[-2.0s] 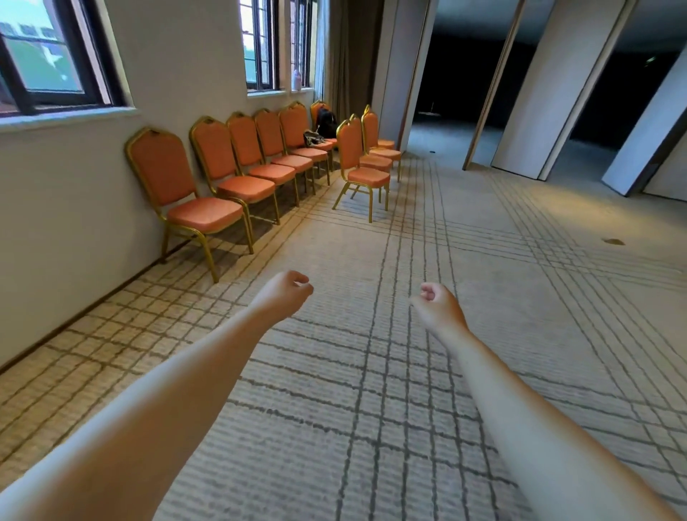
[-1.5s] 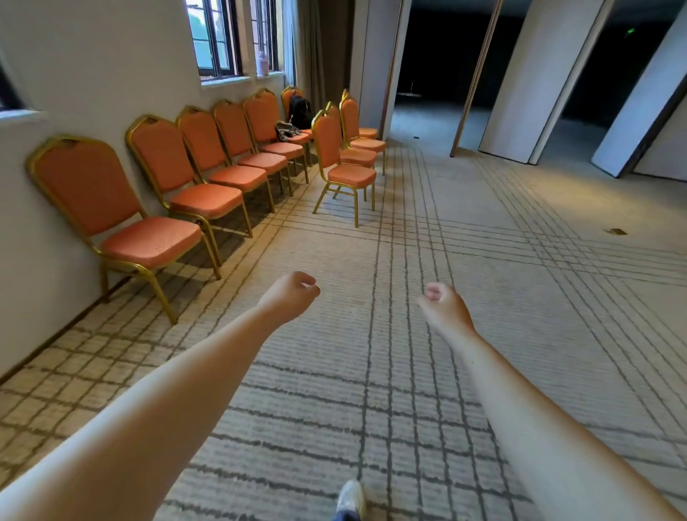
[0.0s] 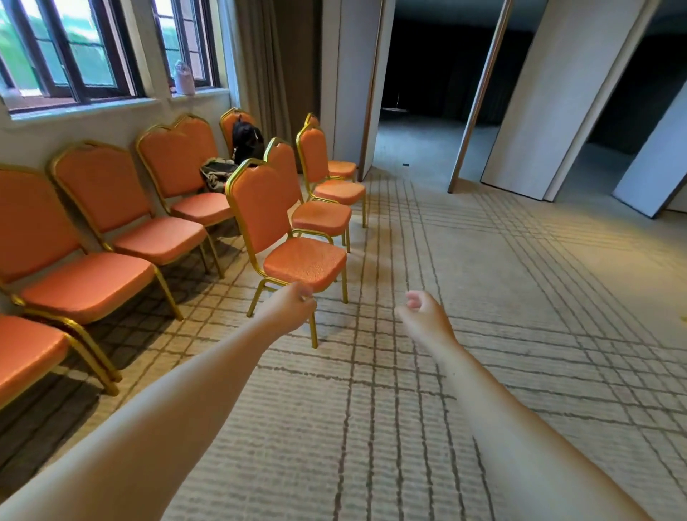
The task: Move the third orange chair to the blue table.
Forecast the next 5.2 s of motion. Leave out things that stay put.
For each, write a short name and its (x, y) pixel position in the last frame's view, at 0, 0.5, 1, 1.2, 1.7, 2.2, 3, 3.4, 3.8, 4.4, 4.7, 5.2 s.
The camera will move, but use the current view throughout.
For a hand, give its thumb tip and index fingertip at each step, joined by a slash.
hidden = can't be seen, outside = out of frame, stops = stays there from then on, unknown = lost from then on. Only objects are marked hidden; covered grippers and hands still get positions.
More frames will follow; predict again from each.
left hand: (314, 299)/(313, 300) (330, 220)/(326, 221) (335, 188)/(333, 191) (334, 183)/(333, 187) (310, 185)/(305, 189) (289, 203)/(285, 209) (323, 235)/(324, 241) (323, 261)/(324, 266) (323, 273)/(329, 281) (321, 268)/(324, 275) (320, 265)/(324, 276) (335, 257)/(340, 270)
right hand: (399, 306)/(408, 293) (372, 219)/(376, 216) (364, 186)/(366, 186) (360, 179)/(359, 178) (324, 175)/(320, 176) (292, 189)/(285, 193) (288, 219)/(281, 225) (282, 242)/(272, 246) (273, 254)/(261, 255) (273, 256)/(272, 260) (273, 253)/(273, 259) (279, 242)/(277, 250)

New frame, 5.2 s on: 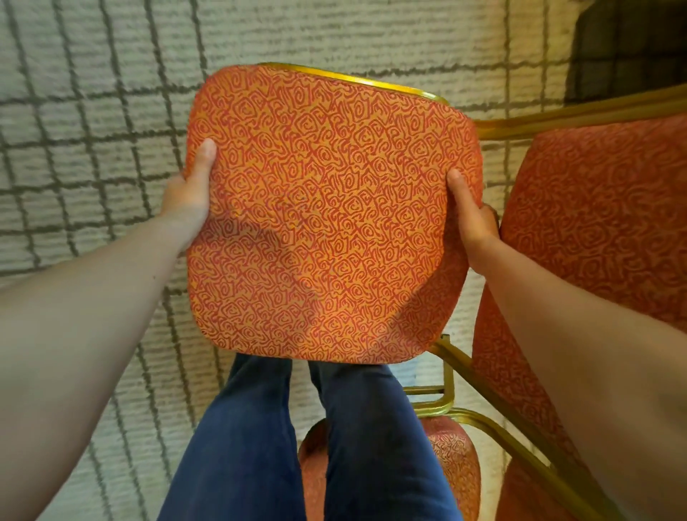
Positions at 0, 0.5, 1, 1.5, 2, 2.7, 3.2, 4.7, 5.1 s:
orange chair with gold frame: (331, 215) (250, 162) (52, 245) outside outside hidden hidden hidden hidden
right hand: (449, 172)/(445, 197) outside/(560, 8) unknown

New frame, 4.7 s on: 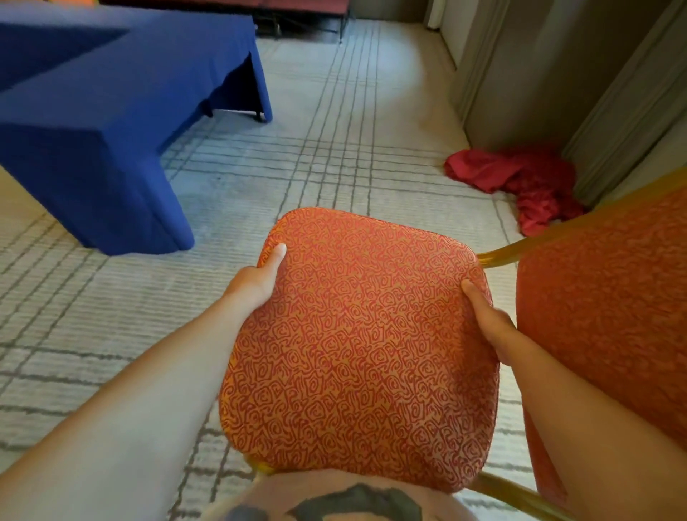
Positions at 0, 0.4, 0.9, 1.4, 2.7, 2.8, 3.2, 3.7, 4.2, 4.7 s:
orange chair with gold frame: (365, 342) (354, 244) (352, 148) (369, 105) (360, 37) (357, 35) (343, 28) (328, 10) outside outside
left hand: (282, 245)/(261, 281) (294, 164)/(275, 200) (308, 75)/(295, 109) (335, 44)/(324, 76) outside/(330, 16) outside/(326, 15) outside/(314, 12) outside outside outside
right hand: (465, 276)/(466, 309) (423, 184)/(426, 220) (408, 94)/(412, 128) (412, 60)/(416, 82) (387, 9)/(391, 22) (382, 8)/(385, 22) (364, 2)/(367, 17) outside outside outside

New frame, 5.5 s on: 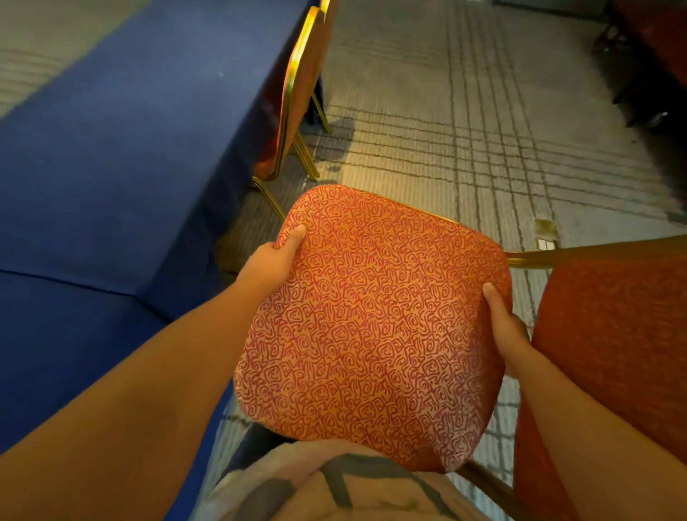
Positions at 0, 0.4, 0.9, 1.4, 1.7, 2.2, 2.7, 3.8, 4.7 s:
orange chair with gold frame: (378, 324) (335, 231) (319, 228) (317, 251) (322, 253) (327, 255) stops
left hand: (302, 218)/(291, 252) (270, 134)/(266, 176) (279, 156)/(272, 187) (280, 203)/(273, 225) (283, 208)/(277, 230) (292, 218)/(277, 215) (312, 195)/(300, 192) (336, 203)/(320, 208) (384, 210)/(363, 220)
right hand: (486, 281)/(481, 307) (415, 185)/(419, 213) (381, 194)/(382, 214) (366, 219)/(371, 235) (369, 227)/(373, 237) (359, 235)/(377, 231) (362, 208)/(375, 203) (384, 183)/(386, 178) (410, 178)/(400, 167)

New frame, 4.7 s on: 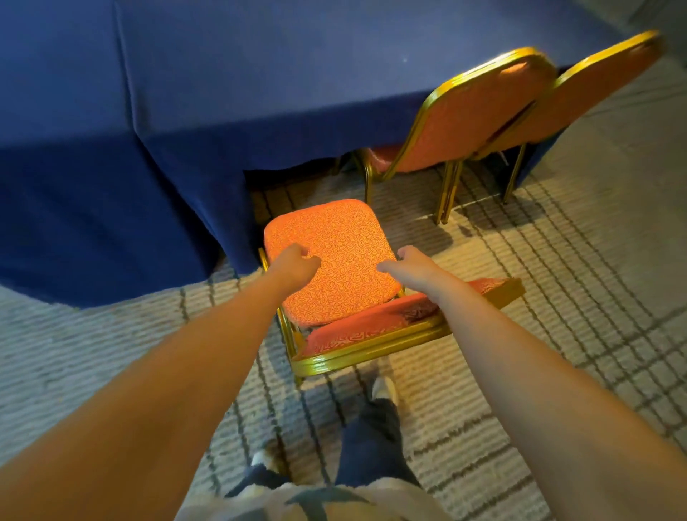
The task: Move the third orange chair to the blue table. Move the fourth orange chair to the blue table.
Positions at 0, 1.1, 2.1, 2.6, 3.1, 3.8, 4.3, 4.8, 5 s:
orange chair with gold frame: (335, 269) (339, 269) (340, 265) (332, 225) (325, 182) (327, 178) (303, 161) stops
left hand: (318, 257)/(303, 248) (322, 300)/(320, 308) (321, 315)/(301, 334) (307, 267)/(289, 288) (287, 177)/(268, 189) (276, 146)/(267, 161) (274, 115)/(260, 132) (244, 86)/(243, 86) (212, 87)/(213, 91)
right hand: (376, 260)/(400, 247) (414, 286)/(413, 286) (408, 283)/(430, 296) (399, 242)/(420, 258) (369, 162)/(384, 176) (346, 139)/(349, 144) (326, 110)/(339, 112) (288, 61)/(292, 69) (256, 68)/(249, 60)

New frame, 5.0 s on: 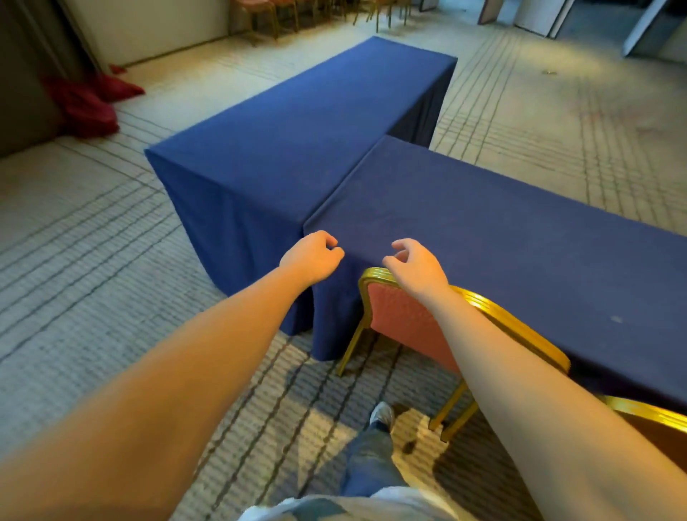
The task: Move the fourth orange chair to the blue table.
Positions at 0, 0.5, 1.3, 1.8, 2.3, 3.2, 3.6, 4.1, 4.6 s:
left hand: (337, 250)/(338, 251) (172, 211)/(172, 203) (74, 52)/(74, 54) outside/(23, 1) outside outside outside outside outside
right hand: (386, 257)/(393, 243) (255, 208)/(272, 180) (148, 64)/(162, 53) (86, 13)/(103, 6) outside outside outside outside outside

